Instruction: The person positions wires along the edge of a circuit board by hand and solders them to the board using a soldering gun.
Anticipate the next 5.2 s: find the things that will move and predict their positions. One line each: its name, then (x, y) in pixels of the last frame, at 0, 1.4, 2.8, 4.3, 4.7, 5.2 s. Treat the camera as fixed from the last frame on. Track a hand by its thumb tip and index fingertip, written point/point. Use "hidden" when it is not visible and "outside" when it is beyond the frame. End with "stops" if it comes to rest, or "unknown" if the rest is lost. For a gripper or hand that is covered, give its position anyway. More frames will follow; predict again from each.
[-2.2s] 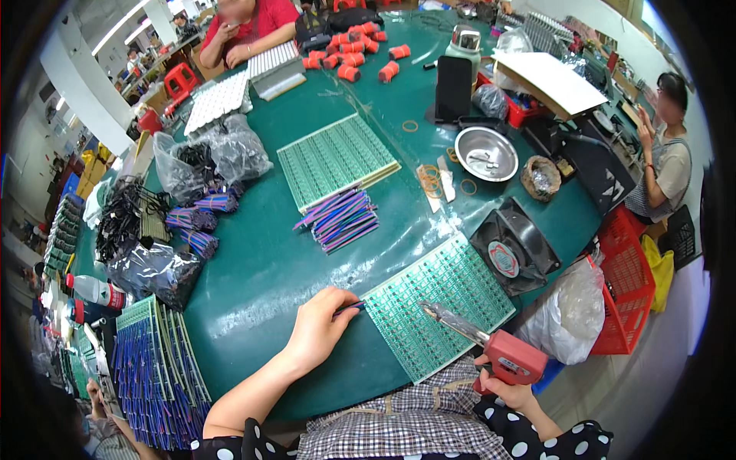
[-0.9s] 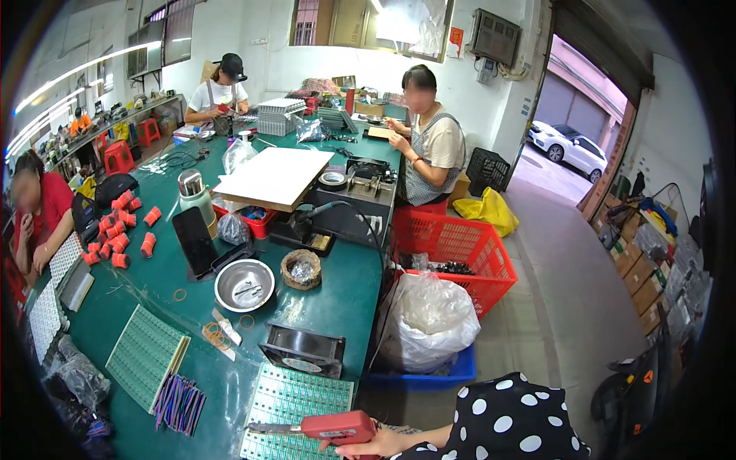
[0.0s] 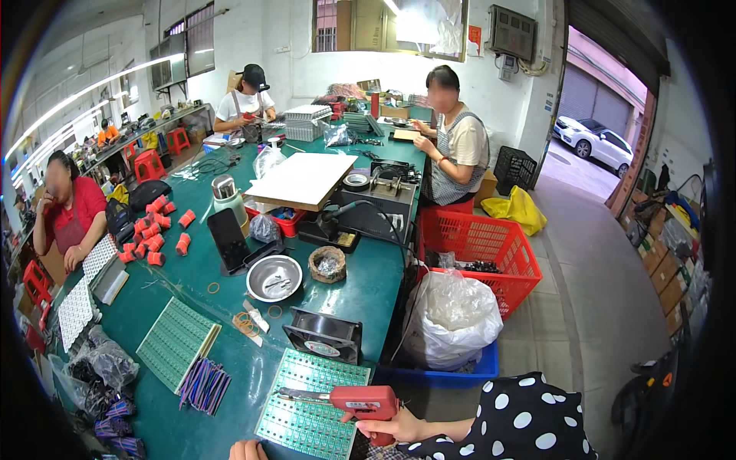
red soldering gun: (352, 400) (366, 391) (407, 395) (377, 407) (363, 421) (369, 423)
left hand: (256, 447)/(258, 444) outside/(280, 452) unknown
right hand: (359, 424)/(345, 407) (371, 413)/(357, 401) (406, 423)/(394, 412) (386, 430)/(372, 403) (368, 445)/(354, 424) (373, 450)/(358, 428)

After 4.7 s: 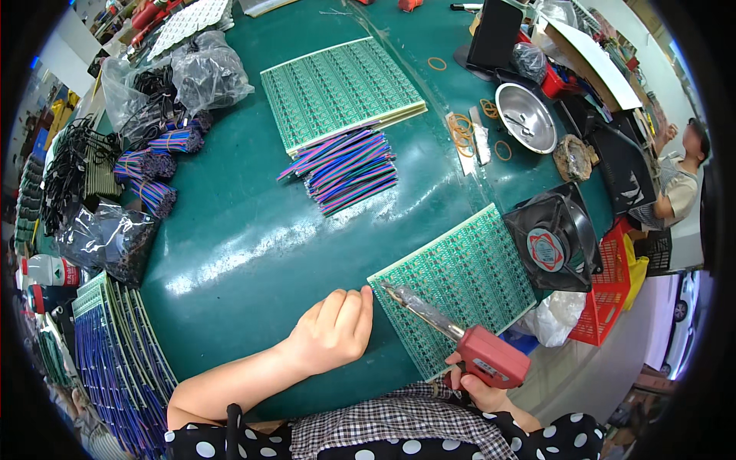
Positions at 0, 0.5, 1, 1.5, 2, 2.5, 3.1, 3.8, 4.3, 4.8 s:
red soldering gun: (481, 350) (474, 351) (469, 349) (465, 350) (466, 351) (470, 354) (468, 353) (486, 341) (495, 338) (511, 334)
left hand: (349, 312)/(363, 288) (352, 307)/(360, 289) (350, 308)/(363, 288) (350, 305)/(360, 289) (351, 306)/(362, 289) (353, 304)/(360, 290) (355, 300)/(359, 292) (356, 299)/(363, 286) (350, 300)/(352, 296) (366, 203)/(364, 196)
right hand: (462, 380)/(464, 341) (452, 382)/(455, 342) (445, 382)/(453, 341) (445, 380)/(454, 340) (447, 379)/(457, 338) (451, 382)/(458, 341) (445, 383)/(456, 343) (471, 369)/(466, 338) (477, 361)/(481, 339) (491, 356)/(504, 331)

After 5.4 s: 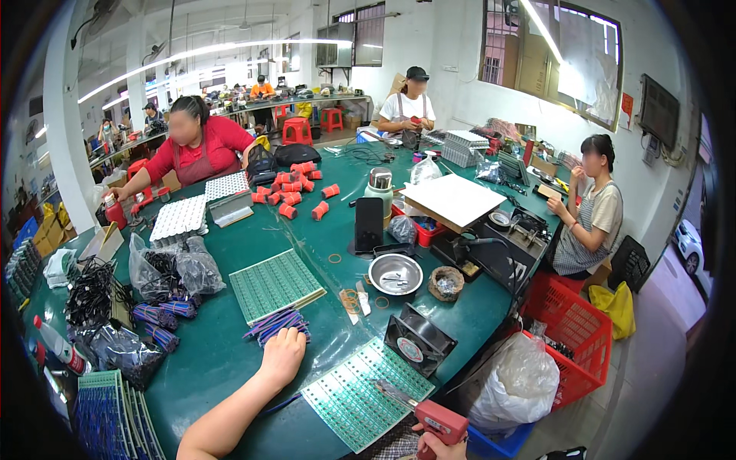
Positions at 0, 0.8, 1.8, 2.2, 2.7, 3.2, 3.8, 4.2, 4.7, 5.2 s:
red soldering gun: (432, 415) (423, 418) (415, 421) (411, 419) (406, 422) (408, 422) (409, 437) stops
left hand: (300, 346)/(298, 346) (282, 353)/(283, 355) (308, 411)/(307, 405) (310, 415)/(311, 408) (302, 422)/(308, 411) (302, 423)/(306, 407) (299, 416)/(303, 402) stops
right hand: (425, 432)/(423, 419) (417, 439)/(418, 420) (409, 441)/(408, 424) (406, 440)/(404, 423) (400, 443)/(399, 425) (400, 440)/(394, 427) (396, 459)/(398, 435) outside/(389, 436) stops

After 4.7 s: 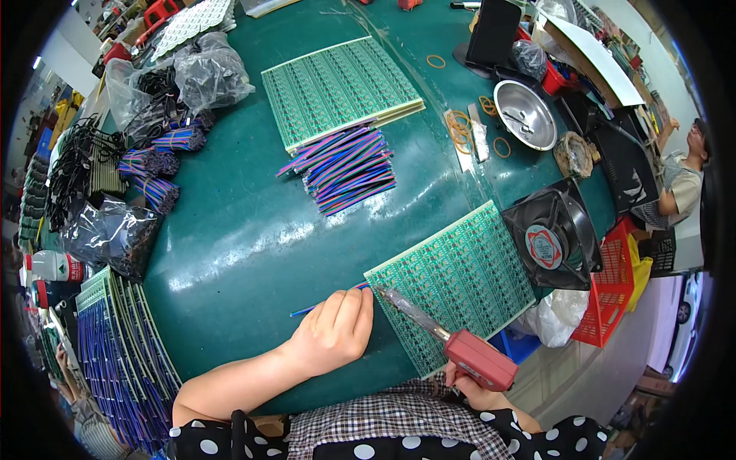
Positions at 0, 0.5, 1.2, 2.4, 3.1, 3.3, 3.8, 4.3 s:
red soldering gun: (468, 352) (471, 354) (469, 356) (479, 342) (494, 344) (497, 348) (487, 347) (486, 352)
short multicolored ribbon wire: hidden hidden hidden hidden hidden hidden (326, 191) (292, 255)
left hand: (353, 308)/(364, 292) (356, 308)/(363, 291) (354, 308)/(364, 291) (352, 305)/(353, 290) (357, 177)/(358, 170) (341, 178)/(344, 171) (329, 197)/(330, 202) (300, 254)/(302, 250)
right hand: (446, 381)/(453, 347) (444, 380)/(457, 342) (442, 382)/(458, 344) (462, 372)/(480, 339) (478, 371)/(490, 342) (479, 374)/(493, 345) (472, 373)/(482, 346) (469, 380)/(486, 347)

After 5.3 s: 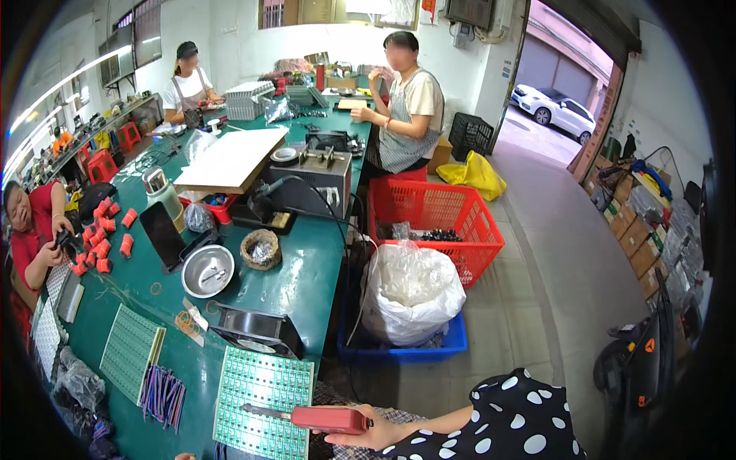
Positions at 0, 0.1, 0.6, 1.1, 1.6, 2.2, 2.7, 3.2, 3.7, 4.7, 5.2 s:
red soldering gun: (316, 419) (314, 418) (309, 415) (316, 414) (348, 435) (358, 423) (346, 419) (354, 423) (349, 428) stops
short multicolored ribbon wire: hidden hidden hidden hidden outside outside (242, 456) hidden hidden hidden hidden
left hand: (191, 458)/(189, 455) (190, 457)/(189, 454) outside/(192, 458) (195, 459)/(190, 454) outside outside/(241, 457) outside outside/(236, 450) stops
right hand: (330, 439)/(315, 414) (328, 439)/(313, 413) (326, 438)/(309, 416) (321, 442)/(310, 419) (362, 459)/(343, 430) (369, 451)/(353, 427) (356, 447)/(338, 422) (360, 449)/(342, 429) (354, 452)/(335, 430) stops

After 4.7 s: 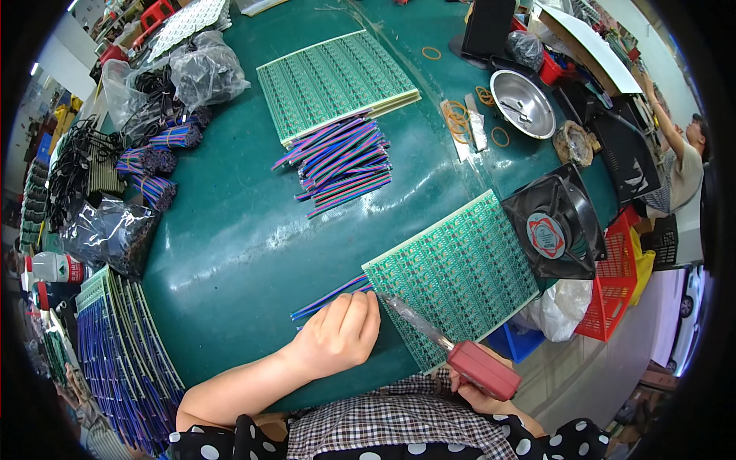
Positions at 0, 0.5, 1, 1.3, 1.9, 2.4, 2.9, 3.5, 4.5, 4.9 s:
red soldering gun: (470, 362) (471, 362) (473, 359) (468, 360) (465, 358) (484, 351) (498, 347) (479, 344) (478, 348) (474, 343)
left hand: (357, 312)/(366, 296) (358, 310)/(366, 295) (360, 306)/(362, 298) (357, 310)/(365, 296) (360, 310)/(364, 298) (356, 316)/(360, 299) (355, 226)/(357, 218) (350, 185)/(348, 183) (308, 232)/(306, 229) (289, 273)/(289, 269)
right hand: (446, 386)/(458, 350) (447, 388)/(459, 351) (446, 384)/(461, 346) (448, 388)/(460, 346) (448, 387)/(458, 345) (468, 376)/(466, 347) (480, 376)/(478, 348) (460, 371)/(476, 341) (463, 375)/(480, 340) (458, 368)/(473, 333)

